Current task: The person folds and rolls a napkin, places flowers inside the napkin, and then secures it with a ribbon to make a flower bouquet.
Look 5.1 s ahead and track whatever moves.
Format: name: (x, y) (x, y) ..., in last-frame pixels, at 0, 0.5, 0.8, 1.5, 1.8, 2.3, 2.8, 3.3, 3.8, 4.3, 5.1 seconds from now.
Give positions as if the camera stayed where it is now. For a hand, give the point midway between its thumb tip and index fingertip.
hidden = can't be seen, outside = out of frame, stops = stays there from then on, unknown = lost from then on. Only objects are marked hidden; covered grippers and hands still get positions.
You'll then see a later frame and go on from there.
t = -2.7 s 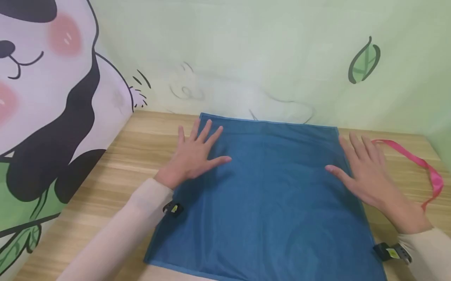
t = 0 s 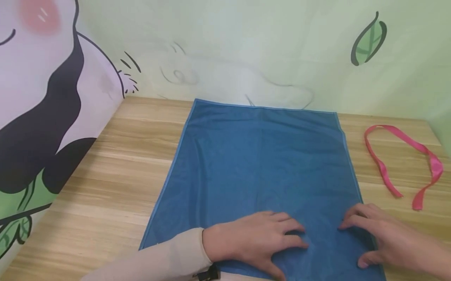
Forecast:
blue cloth napkin: (264, 186) (262, 186) (262, 185) (261, 178) (261, 178) (260, 177) (259, 178) (258, 180) (259, 180) (258, 179) (252, 176)
left hand: (289, 253) (280, 258) (277, 252) (274, 228) (272, 232) (274, 219) (274, 216) (257, 226) (237, 227) (223, 221) (212, 202)
right hand: (334, 240) (337, 242) (338, 241) (331, 213) (323, 223) (322, 223) (327, 200) (319, 176) (320, 156) (310, 142) (291, 120)

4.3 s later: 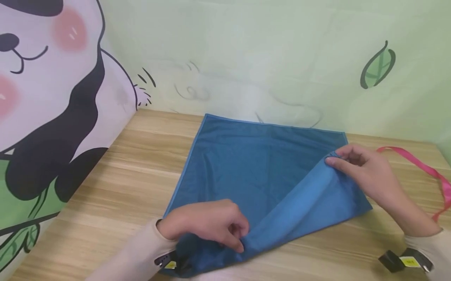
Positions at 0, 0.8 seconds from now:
left hand: (233, 237) (222, 216)
right hand: (320, 158) (301, 136)

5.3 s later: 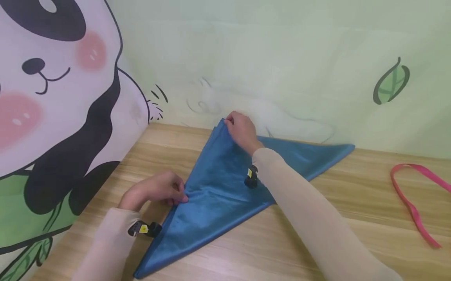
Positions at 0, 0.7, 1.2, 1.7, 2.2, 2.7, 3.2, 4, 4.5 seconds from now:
blue cloth napkin: (229, 186) (230, 185) (234, 176) (232, 182) (232, 182) (232, 181) (237, 177) (243, 173) (243, 173)
left hand: (186, 194) (186, 193) (185, 191) (184, 190) (184, 189) (183, 191) (179, 207) (182, 220) (186, 221)
right hand: (223, 123) (231, 133) (191, 197) (167, 255) (155, 259) (165, 249) (180, 229) (195, 220) (203, 224)

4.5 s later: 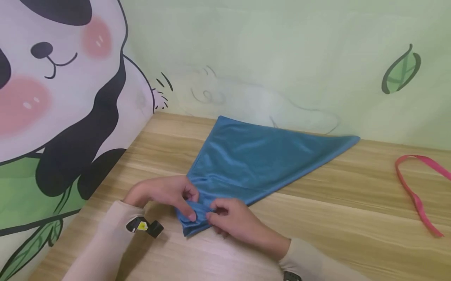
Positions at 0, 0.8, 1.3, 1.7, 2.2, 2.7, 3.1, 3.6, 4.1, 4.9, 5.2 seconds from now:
left hand: (191, 208) (192, 211) (191, 213) (192, 217) (192, 218) (183, 211) (179, 213) (181, 209) (187, 198) (196, 187) (205, 183)
right hand: (207, 211) (207, 216) (207, 216) (207, 216) (209, 214) (207, 217) (204, 217) (202, 224) (203, 218) (213, 210) (216, 210)

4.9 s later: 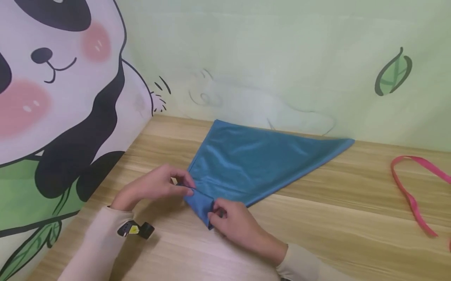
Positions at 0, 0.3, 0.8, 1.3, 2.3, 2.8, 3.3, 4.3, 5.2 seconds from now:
left hand: (193, 188) (202, 184) (207, 184) (209, 185) (211, 188) (212, 190) (206, 197) (200, 199) (213, 191)
right hand: (209, 211) (213, 211) (215, 210) (220, 198) (224, 208) (225, 209) (223, 210) (211, 216) (225, 207)

